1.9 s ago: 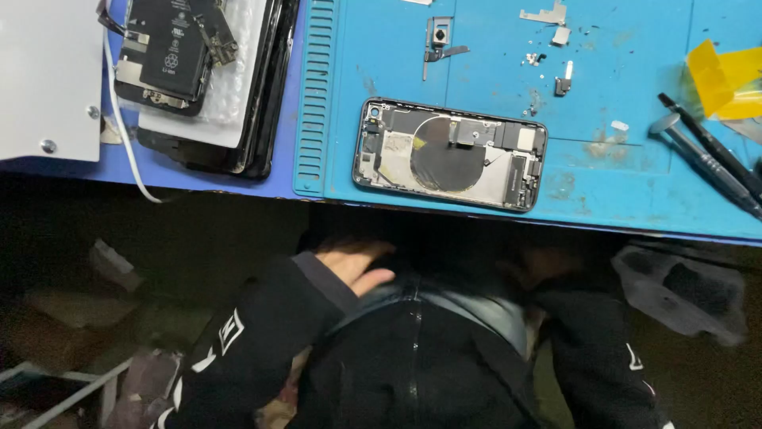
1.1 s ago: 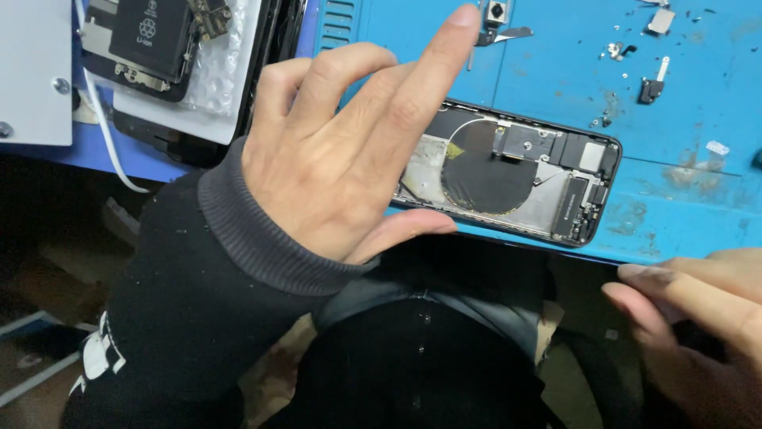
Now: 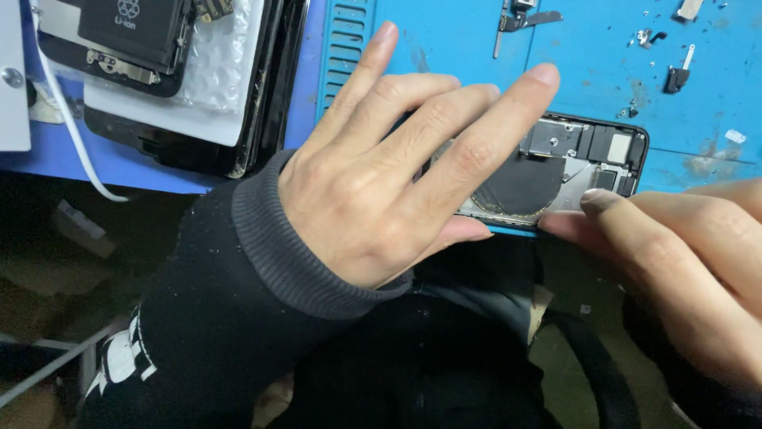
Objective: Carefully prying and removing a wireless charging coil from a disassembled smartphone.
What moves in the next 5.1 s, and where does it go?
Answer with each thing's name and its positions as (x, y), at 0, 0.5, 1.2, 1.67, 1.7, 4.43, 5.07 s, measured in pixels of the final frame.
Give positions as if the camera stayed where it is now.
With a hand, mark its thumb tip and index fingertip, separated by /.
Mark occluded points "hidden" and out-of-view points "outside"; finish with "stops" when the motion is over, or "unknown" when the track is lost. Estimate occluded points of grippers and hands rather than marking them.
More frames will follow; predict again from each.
opened smartphone housing with charging coil: (530, 173) (530, 173) (530, 173) (530, 173) (530, 173) (458, 198) (547, 218)
left hand: (481, 244)/(546, 85) (489, 241)/(528, 90) (486, 248)/(534, 99) (480, 246)/(532, 84) (480, 248)/(534, 86) (393, 295)/(426, 267) (497, 301)/(553, 295)
right hand: (578, 239)/(590, 197) (587, 260)/(571, 212) (707, 255)/(715, 228) outside outside outside outside

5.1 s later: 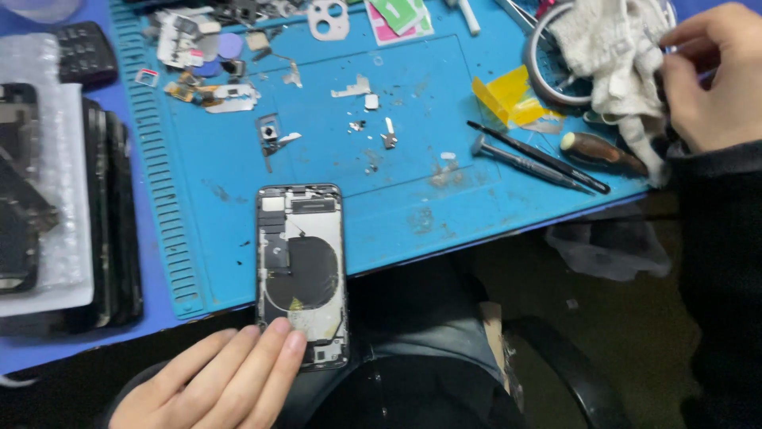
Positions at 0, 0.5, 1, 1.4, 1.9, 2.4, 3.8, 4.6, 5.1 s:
opened smartphone housing with charging coil: (302, 275) (284, 315) (284, 323) (283, 327) (273, 290) (283, 287) (263, 315) (252, 312) (261, 326)
thin metal pry tool: (669, 50) (642, 106) (597, 197) (482, 240) (453, 268) (436, 282) (428, 271) (413, 259) (407, 295)
left hand: (273, 348)/(293, 327) (239, 366)/(247, 330) (261, 405)/(253, 339) (237, 388)/(241, 349) (223, 341)/(229, 320) (231, 339)/(233, 322) (229, 365)/(201, 345) (224, 365)/(179, 343) (223, 397)/(196, 362)

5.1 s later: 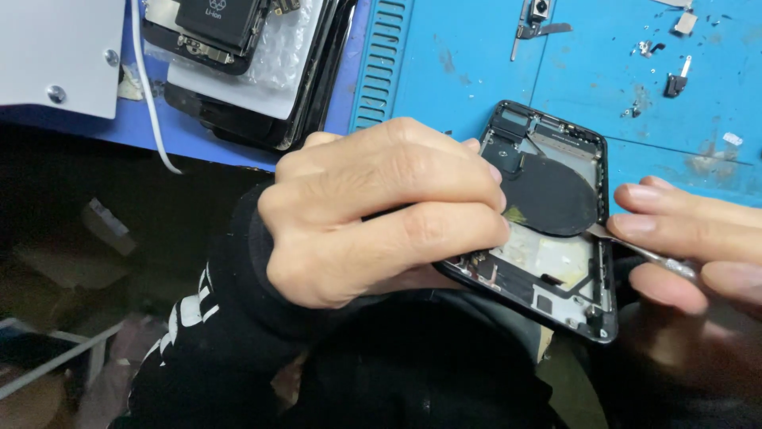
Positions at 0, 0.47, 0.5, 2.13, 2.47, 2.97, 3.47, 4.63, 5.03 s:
opened smartphone housing with charging coil: (542, 212) (549, 211) (547, 208) (572, 200) (565, 202) (563, 203) (580, 205) (584, 207) (605, 204)
thin metal pry tool: (679, 268) (665, 291) (666, 291) (637, 329) (626, 335) (624, 331) (638, 328) hidden (693, 283)
left hand: (497, 273)/(495, 213) (482, 256)/(506, 234) (484, 256)/(505, 235) (481, 306)/(514, 282) (476, 305)/(510, 283) (480, 297)/(507, 280) (483, 248)/(520, 236) (490, 245)/(525, 222) (540, 224)/(559, 203)
right hand: (668, 268)/(697, 250) (760, 375)/(696, 301) (758, 367)/(692, 299) (661, 372)/(646, 320) (631, 364)/(630, 324) (631, 363)/(646, 327) (654, 343)/(674, 323) unknown

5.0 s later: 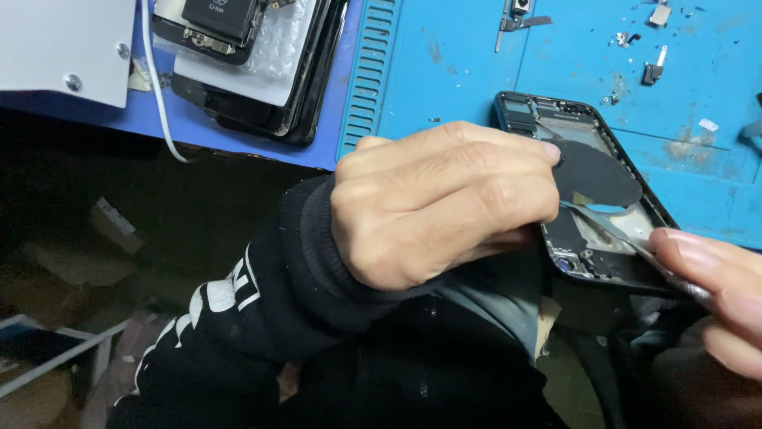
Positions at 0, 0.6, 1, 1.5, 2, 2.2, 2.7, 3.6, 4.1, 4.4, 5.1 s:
opened smartphone housing with charging coil: (583, 191) (579, 190) (574, 194) (571, 196) (578, 200) (577, 202) (576, 205) (591, 215) (585, 212) stops
thin metal pry tool: (679, 281) (685, 274) (678, 299) (648, 315) (636, 317) (637, 317) (625, 319) (618, 349) (621, 345) (608, 342) (622, 345)
left hand: (525, 213)/(541, 190) (511, 213)/(521, 191) (505, 219)/(534, 201) (497, 245)/(526, 210) (506, 241)/(533, 215) (504, 244)/(532, 218) (508, 232)/(536, 225) (502, 229)/(537, 216) (496, 225)/(519, 216) (491, 227)/(522, 214) (487, 231)/(513, 218)
right hand: (719, 289)/(679, 254) (711, 305)/(675, 247) (715, 296)/(692, 267) (689, 341)/(653, 285) (678, 342)/(652, 298) (678, 339)/(661, 303) (665, 354)/(647, 300) (616, 361)/(652, 352) (627, 367)/(661, 353) (598, 364)/(631, 349) (620, 365)/(664, 353)

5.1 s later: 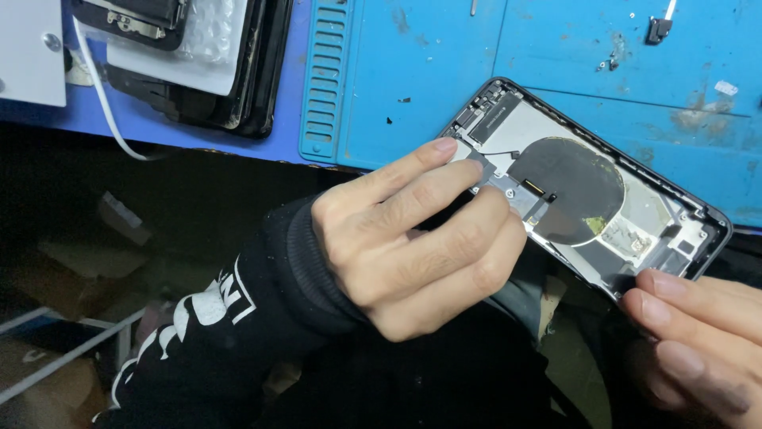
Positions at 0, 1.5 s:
opened smartphone housing with charging coil: (582, 200) (579, 185)
thin metal pry tool: (638, 327) (644, 311)
right hand: (635, 346)/(686, 337) (657, 331)/(683, 298)

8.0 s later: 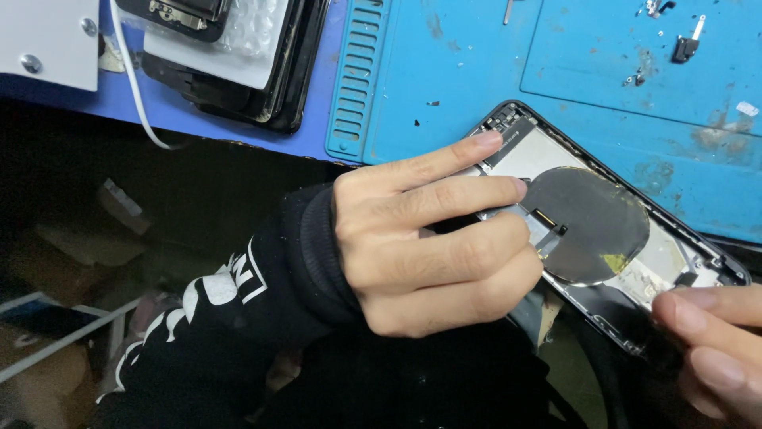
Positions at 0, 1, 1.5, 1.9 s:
opened smartphone housing with charging coil: (599, 236) (609, 267) (552, 267) (528, 256)
thin metal pry tool: (661, 336) (602, 379) (525, 375) (488, 366)
left hand: (491, 252)/(520, 244) (510, 245)/(525, 232) (474, 226)/(498, 211) (470, 224)/(471, 217)
right hand: (708, 343)/(714, 319) (614, 391)/(631, 368) (537, 370)/(514, 365) (507, 401)/(487, 393)

